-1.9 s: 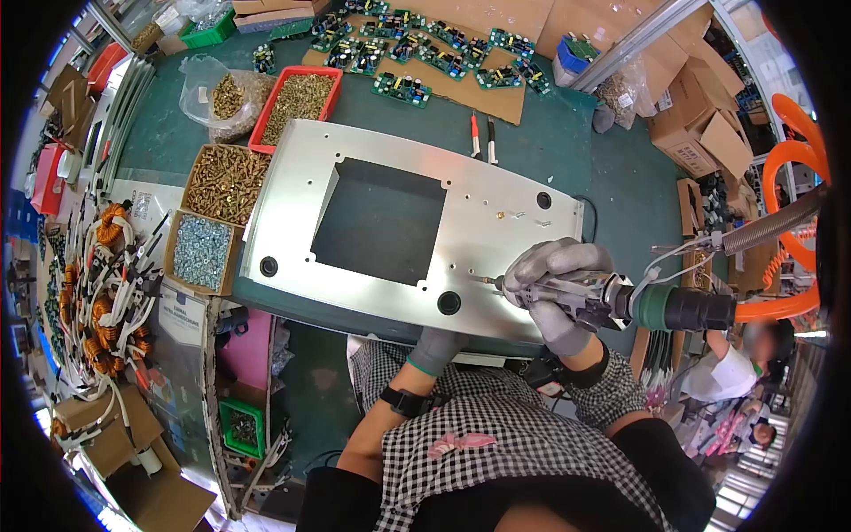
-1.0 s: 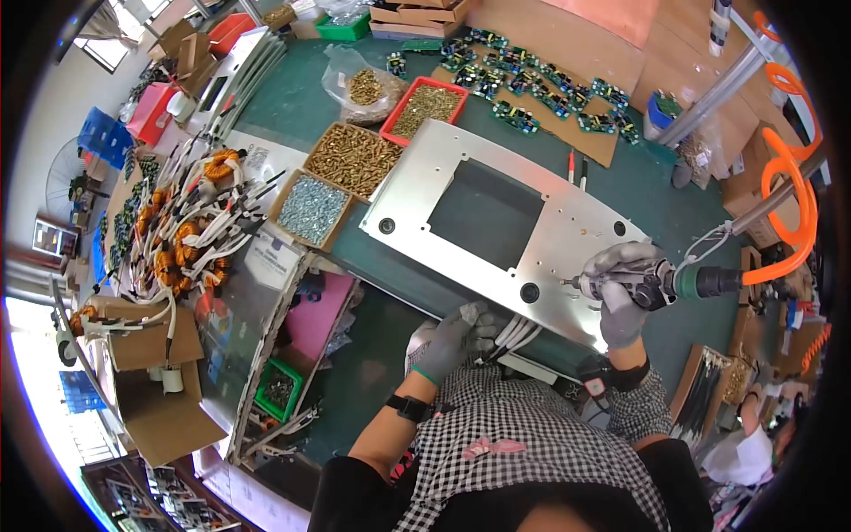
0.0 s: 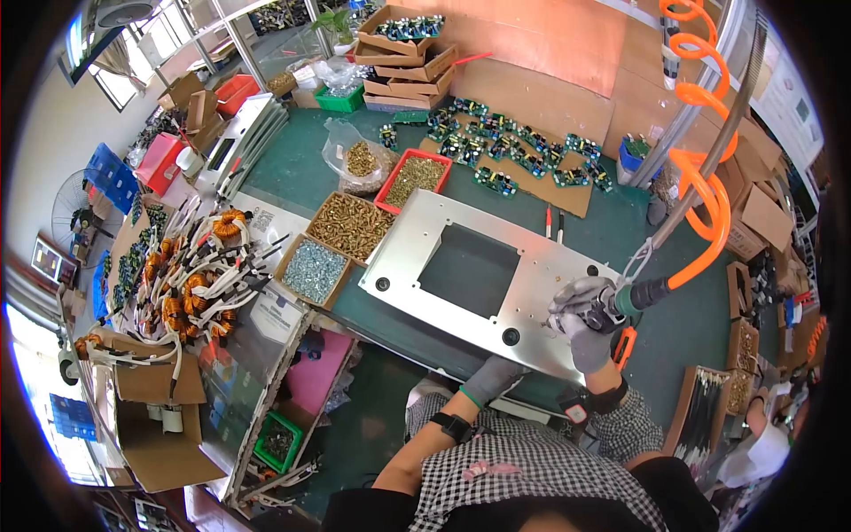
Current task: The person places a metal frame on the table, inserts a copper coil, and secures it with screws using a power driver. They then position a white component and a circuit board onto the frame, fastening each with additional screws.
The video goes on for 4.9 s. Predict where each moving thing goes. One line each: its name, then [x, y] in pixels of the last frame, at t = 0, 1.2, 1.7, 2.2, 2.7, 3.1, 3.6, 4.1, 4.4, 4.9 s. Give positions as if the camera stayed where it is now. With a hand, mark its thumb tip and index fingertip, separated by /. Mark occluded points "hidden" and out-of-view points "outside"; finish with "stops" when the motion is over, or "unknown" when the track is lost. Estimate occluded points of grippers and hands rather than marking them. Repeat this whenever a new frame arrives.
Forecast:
silver pneumatic driver with orange coiled hose: [605, 310] [617, 278] [552, 306] [505, 308] [529, 287] [573, 302] [654, 340] [657, 347] [652, 331] [647, 301]
white cylindrical capacitor: hidden hidden hidden hidden [199, 429] [251, 393] [499, 309] [561, 291] [554, 291] [540, 281]
left hand: [533, 370]/[535, 345] [295, 389]/[304, 386] [197, 397]/[204, 400] [179, 410]/[161, 406] [178, 423]/[191, 420] [215, 398]/[239, 362] [498, 283]/[484, 256] [557, 280]/[553, 226] [546, 323]/[558, 255] [519, 312]/[517, 248]
right hand: [560, 315]/[576, 289] [597, 288]/[599, 255] [515, 292]/[507, 279] [429, 297]/[450, 274] [465, 287]/[485, 258] [546, 303]/[554, 257] [633, 348]/[640, 316] [633, 359]/[643, 326] [624, 345]/[631, 310] [628, 316]/[625, 273]

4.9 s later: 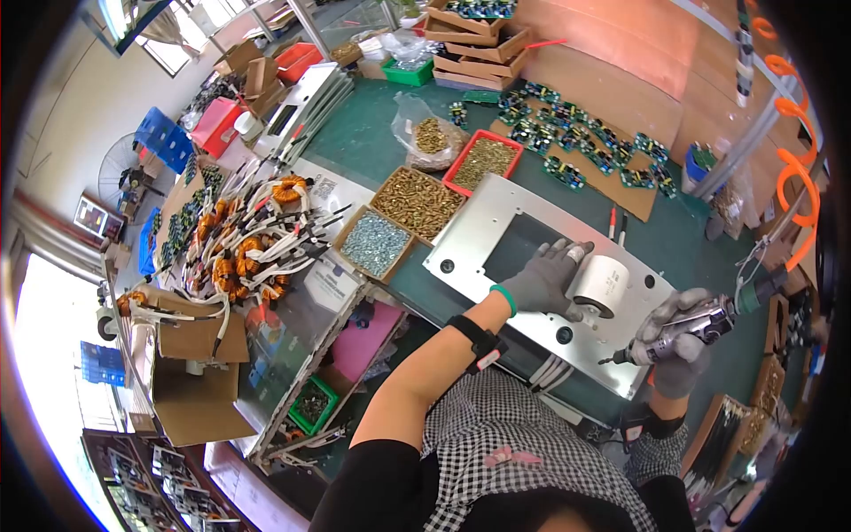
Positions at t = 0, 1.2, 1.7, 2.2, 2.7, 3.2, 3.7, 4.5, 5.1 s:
silver pneumatic driver with orange coiled hose: [698, 326] [618, 267] [619, 256] [617, 227] [617, 227] [617, 227] [617, 227] [595, 202] [583, 177]
left hand: [578, 314]/[585, 248] [365, 208]/[366, 203] [459, 211]/[456, 195] [524, 223]/[520, 181] [515, 225]/[527, 221] [502, 216]/[517, 201] [416, 216]/[422, 207] [374, 222]/[372, 219] [433, 142]/[436, 135]
right hand: [682, 341]/[686, 297] [560, 242]/[579, 216] [586, 239]/[601, 223] [508, 253]/[517, 249] [506, 257]/[511, 261] [491, 253]/[494, 254] [479, 254]/[475, 249] [568, 206]/[588, 188] [558, 166]/[572, 149]

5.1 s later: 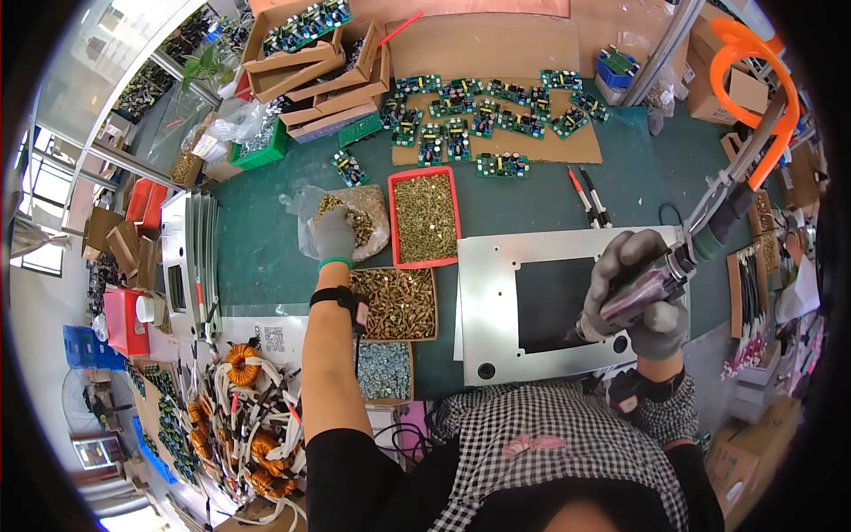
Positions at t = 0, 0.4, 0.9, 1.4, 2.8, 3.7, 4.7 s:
silver pneumatic driver with orange coiled hose: [658, 282] [695, 298] [779, 256] [767, 232] [744, 250] [729, 322] [693, 323]
left hand: [347, 223]/[344, 211] [329, 212]/[331, 207] [620, 271]/[627, 258] [644, 256]/[643, 238] [599, 284]/[599, 274] [626, 316]/[622, 307] [616, 316]/[615, 263]
right hand: [653, 313]/[629, 244] [672, 345]/[666, 266] [777, 277]/[791, 195] [748, 237]/[757, 186] [722, 262]/[738, 212] [707, 330]/[735, 288] [658, 331]/[676, 300]

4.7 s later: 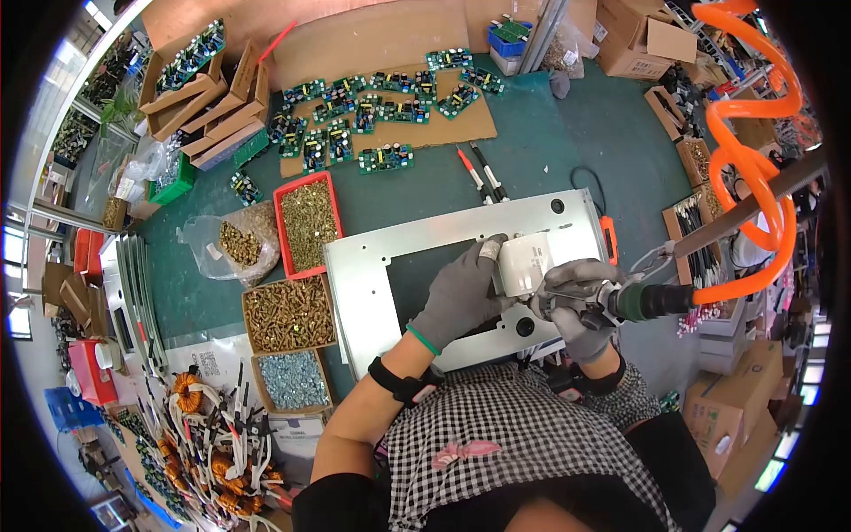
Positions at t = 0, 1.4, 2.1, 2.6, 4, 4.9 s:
silver pneumatic driver with orange coiled hose: [596, 299] [630, 316] [644, 304] [637, 308] [587, 302] [671, 91]
green circuit board: [386, 158] [386, 158] [386, 158] [386, 158] [386, 158] [480, 142]
left hand: [508, 299]/[496, 242] [504, 329]/[507, 313] [483, 296]/[493, 307] [492, 284]/[504, 317] [487, 280]/[480, 240] [459, 142]/[474, 124]
right hand: [547, 314]/[560, 278] [573, 339]/[608, 286] [610, 347]/[633, 269] [586, 336]/[634, 278] [551, 330]/[583, 285] [631, 175]/[646, 151]

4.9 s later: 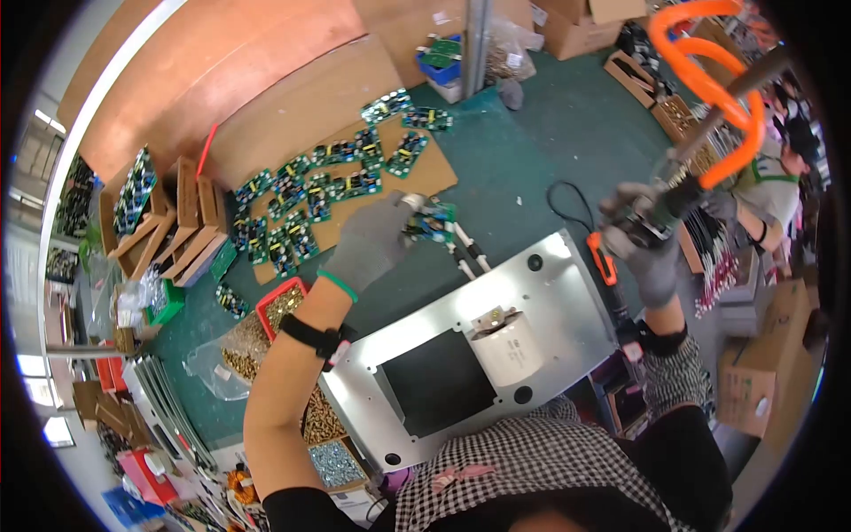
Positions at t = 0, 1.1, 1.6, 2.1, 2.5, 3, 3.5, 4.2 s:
silver pneumatic driver with orange coiled hose: [652, 221] [493, 461] stops
green circuit board: [431, 221] [565, 330] [554, 317] stops
orange and black electric screwdriver: [602, 259] [605, 263] [750, 236] [780, 418] [720, 476] [733, 497] [765, 434] [786, 325]
left hand: [407, 234]/[418, 207] [566, 327]/[602, 285] [297, 402]/[288, 386] [300, 332]/[292, 323] [280, 369]/[285, 350] [552, 404]/[564, 384] [577, 382]/[584, 374] [588, 366]/[579, 329]
right hand: [607, 231]/[623, 196] [602, 284]/[607, 260] [758, 237]/[746, 208] unknown

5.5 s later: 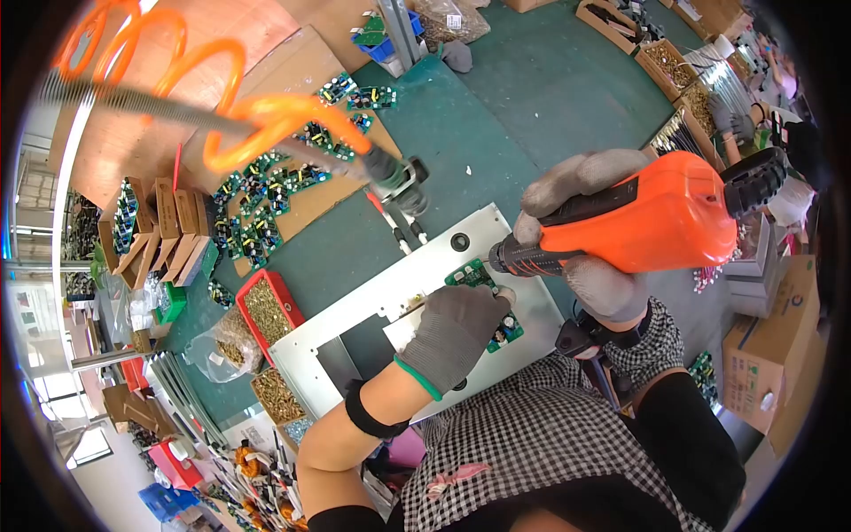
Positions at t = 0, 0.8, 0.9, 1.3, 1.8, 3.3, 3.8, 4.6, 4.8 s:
green circuit board: [487, 305] [492, 313] [492, 314] [463, 347] [463, 347] [463, 347] [467, 325] [423, 388] [403, 403]
orange and black electric screwdriver: [625, 223] [544, 220] [531, 229] [573, 269] [554, 506] [591, 481] [556, 412] [510, 442] [505, 438]
left hand: [475, 319]/[484, 308] [484, 309]/[487, 300] [479, 306]/[485, 297] [465, 331]/[467, 296] [378, 373]/[451, 328] [471, 376]/[469, 356] [460, 337]/[473, 316] [432, 379]/[429, 361] [278, 387]/[270, 376]
right hand: [554, 254]/[554, 219] [483, 264]/[469, 200] [460, 278]/[452, 200] [495, 306]/[514, 216] [579, 526]/[621, 505] [557, 497]/[604, 422] [499, 415]/[516, 375] [478, 453]/[500, 393] [473, 445]/[488, 393]

